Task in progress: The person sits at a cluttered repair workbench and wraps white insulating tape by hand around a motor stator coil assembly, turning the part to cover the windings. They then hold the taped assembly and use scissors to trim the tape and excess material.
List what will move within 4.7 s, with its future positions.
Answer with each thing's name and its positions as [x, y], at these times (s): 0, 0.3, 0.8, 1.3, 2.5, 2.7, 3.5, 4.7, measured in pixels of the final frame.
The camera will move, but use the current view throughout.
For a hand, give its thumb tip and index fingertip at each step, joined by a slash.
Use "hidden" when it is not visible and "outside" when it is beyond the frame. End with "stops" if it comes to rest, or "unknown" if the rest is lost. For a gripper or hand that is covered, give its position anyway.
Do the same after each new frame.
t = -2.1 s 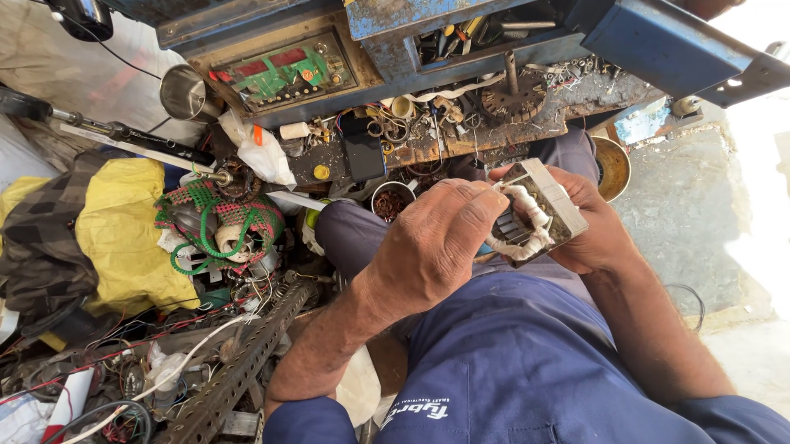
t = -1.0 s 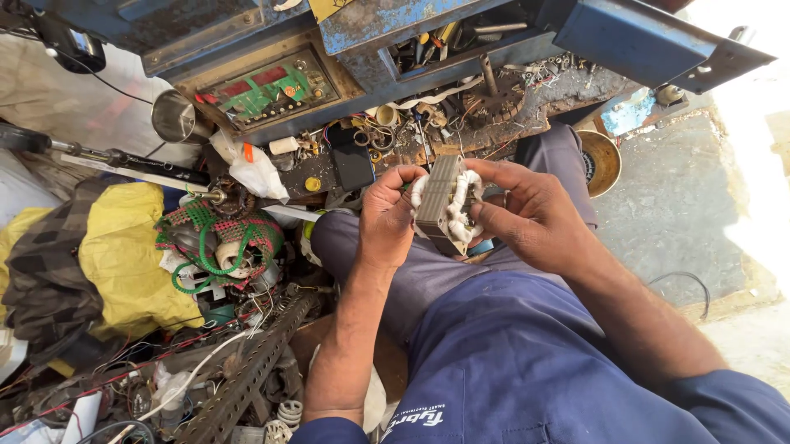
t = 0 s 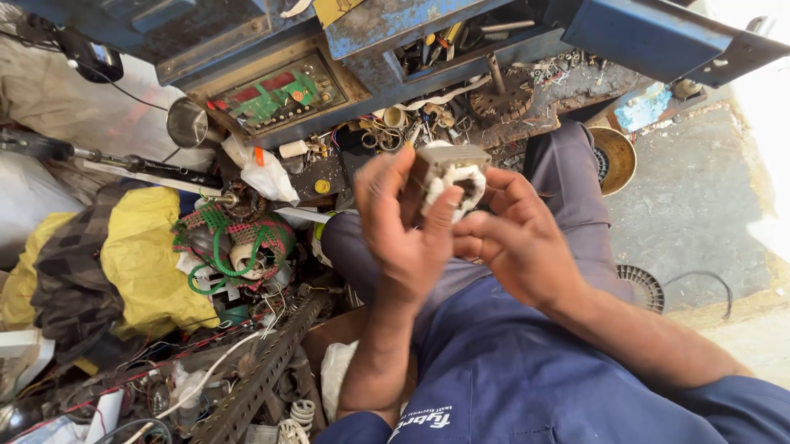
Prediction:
motor stator with white taped windings: [451, 180] [512, 215] [550, 199] [554, 206] [550, 197] [548, 198] [550, 205] [578, 207]
small yellow and green screwdriver: [407, 146] [408, 179] [408, 236] [498, 237] [508, 230] [506, 230] [476, 250] [432, 226]
left hand: [455, 191]/[400, 153] [530, 239]/[538, 166] [403, 241]/[396, 218] [488, 257]/[487, 236] [508, 259]/[512, 231] [504, 259]/[512, 232] [475, 270]/[470, 253] [424, 249]/[426, 233]
right hand: [482, 212]/[481, 167] [584, 136]/[474, 184] [646, 153]/[491, 168] [663, 182]/[505, 162] [643, 166]/[507, 162] [639, 168]/[504, 157] [647, 172]/[500, 165] [636, 121]/[510, 188]

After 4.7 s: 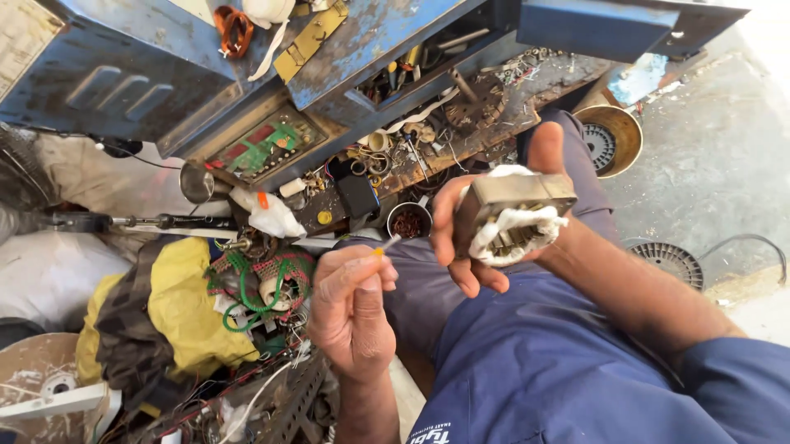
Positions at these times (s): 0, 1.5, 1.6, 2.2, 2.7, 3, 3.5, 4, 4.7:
motor stator with white taped windings: [515, 213] outside outside [357, 5] [356, 6] [357, 5] [354, 12] stops
small yellow and green screwdriver: [378, 252] outside outside [358, 34] [361, 30] [366, 32] [355, 41] [354, 63] [354, 76]
left hand: [373, 275]/[372, 260] outside [287, 18]/[282, 5] [362, 52]/[351, 32] [366, 43]/[355, 27] [369, 41]/[362, 29] [358, 51]/[347, 34] [359, 72]/[350, 61] [350, 89]/[350, 81]
right hand: [564, 117]/[443, 206] [421, 3]/outside outside [407, 11]/outside [411, 16]/outside [410, 15]/outside [423, 67]/[403, 20] [387, 94]/[365, 45] [397, 108]/[387, 53]

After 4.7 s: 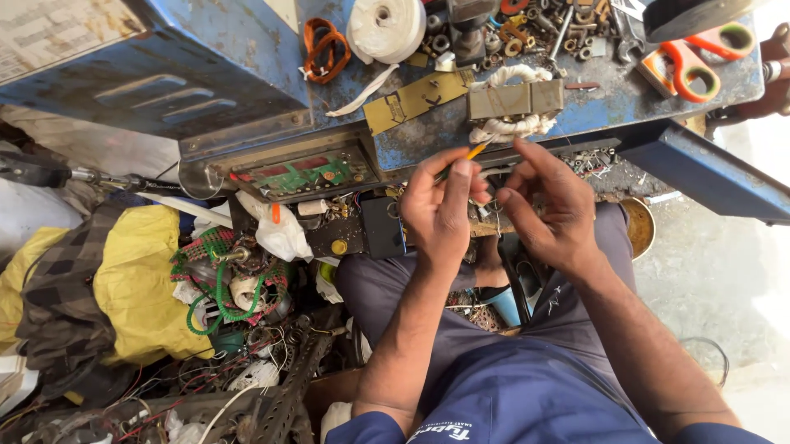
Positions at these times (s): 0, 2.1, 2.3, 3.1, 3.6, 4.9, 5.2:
small yellow and green screwdriver: [473, 153] [506, 155] [514, 154] [514, 150] [515, 144] [472, 171] [504, 152]
orange-handled scissors: [691, 52] hidden [775, 190] [580, 179] [581, 176] [560, 179] [576, 179]
left hand: [466, 168]/[464, 154] [507, 171]/[506, 159] [509, 175]/[518, 157] [510, 178]/[517, 154] [509, 161]/[515, 147] [467, 186]/[459, 173] [498, 168]/[496, 157]

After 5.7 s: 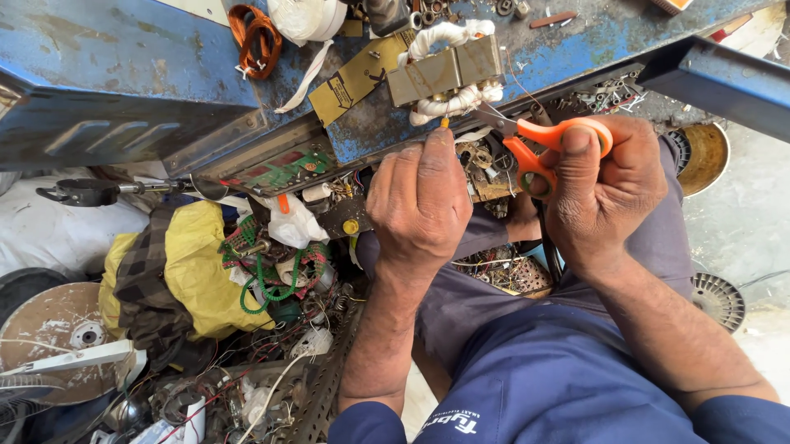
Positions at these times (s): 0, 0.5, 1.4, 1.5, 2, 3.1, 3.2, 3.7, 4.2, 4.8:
motor stator with white taped windings: [444, 72] [444, 72] [444, 72] [444, 72] [444, 72] [444, 72] [444, 72] [444, 72] [439, 46] [439, 46]
small yellow and green screwdriver: [444, 123] [440, 128] [438, 135] [439, 133] [436, 131] [397, 202] [406, 209] [423, 155] [423, 111] [436, 110]
orange-handled scissors: [531, 137] [532, 143] [540, 150] [545, 153] [764, 11] outside outside outside hidden hidden
left hand: [444, 140]/[440, 126] [440, 142]/[432, 131] [439, 150]/[430, 139] [440, 145]/[431, 137] [434, 143]/[427, 133] [394, 215]/[387, 204] [403, 219]/[397, 207] [422, 174]/[409, 163] [428, 133]/[417, 119] [442, 129]/[426, 115]
right hand: [579, 137]/[573, 144] [581, 149]/[585, 151] [595, 146]/[585, 154] [599, 157]/[591, 164] [784, 45]/[787, 40] [466, 136]/[457, 111] [463, 144]/[454, 117] [500, 102]/outside [486, 89]/outside [487, 91]/[479, 4]

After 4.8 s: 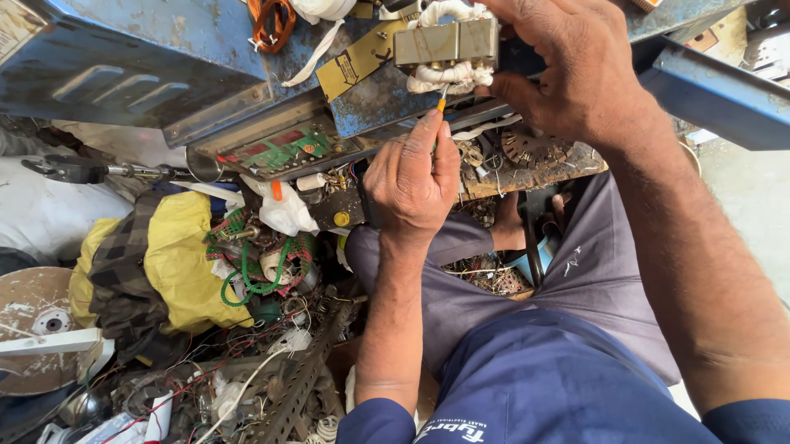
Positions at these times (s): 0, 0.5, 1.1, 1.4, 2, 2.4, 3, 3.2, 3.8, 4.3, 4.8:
small yellow and green screwdriver: [441, 106] [440, 104] [444, 104] [443, 102] [434, 104] [431, 100] [418, 127] [441, 116] [407, 124] [413, 119] [416, 104]
left hand: [445, 125]/[431, 109] [450, 123]/[436, 110] [451, 120]/[439, 110] [448, 117]/[436, 107] [430, 111]/[424, 103] [418, 103]/[419, 101] [418, 138]/[405, 120] [442, 133]/[431, 119] [415, 140]/[405, 124] [413, 127]/[401, 115] [423, 112]/[408, 105]
right hand: [489, 91]/[487, 6] [489, 92]/[487, 16] [498, 87]/[490, 15] [498, 89]/[492, 15] [501, 92]/[497, 18] [500, 88]/[498, 24] [500, 92]/[495, 23] [496, 91]/[491, 21] [494, 86]/[507, 38] [479, 121]/[515, 42] [474, 119]/[514, 33]

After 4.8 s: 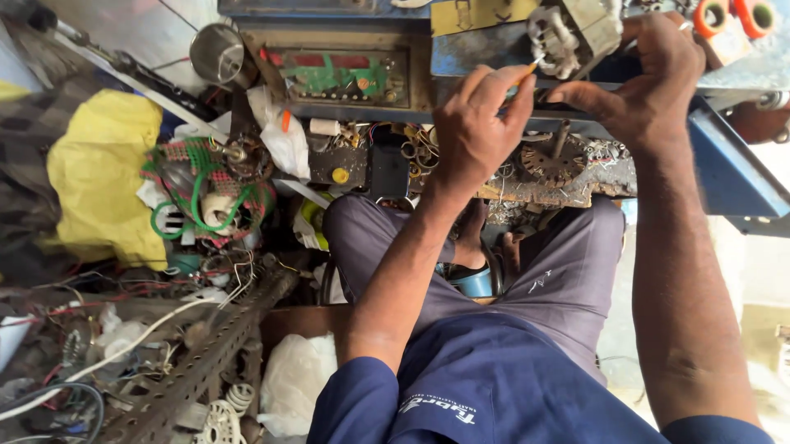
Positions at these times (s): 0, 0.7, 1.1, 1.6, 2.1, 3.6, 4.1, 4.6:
motor stator with white taped windings: [575, 35] [575, 36] [576, 35] [567, 33] [574, 31] [571, 39] [572, 44] [585, 52]
small yellow and green screwdriver: [527, 70] [524, 66] [531, 70] [537, 66] [536, 69] [533, 77] [534, 82] [540, 84]
left hand: [528, 81]/[521, 68] [526, 75]/[517, 76] [536, 83]/[524, 72] [542, 96]/[528, 69] [537, 101]/[530, 71] [542, 107]/[535, 77] [542, 111]/[537, 83] [543, 116]/[542, 85]
right hand: [557, 107]/[613, 51] [558, 115]/[617, 62] [553, 110]/[600, 53] [546, 108]/[591, 40] [550, 108]/[601, 38] [548, 104]/[585, 36] [548, 104]/[587, 40] [562, 118]/[609, 50]

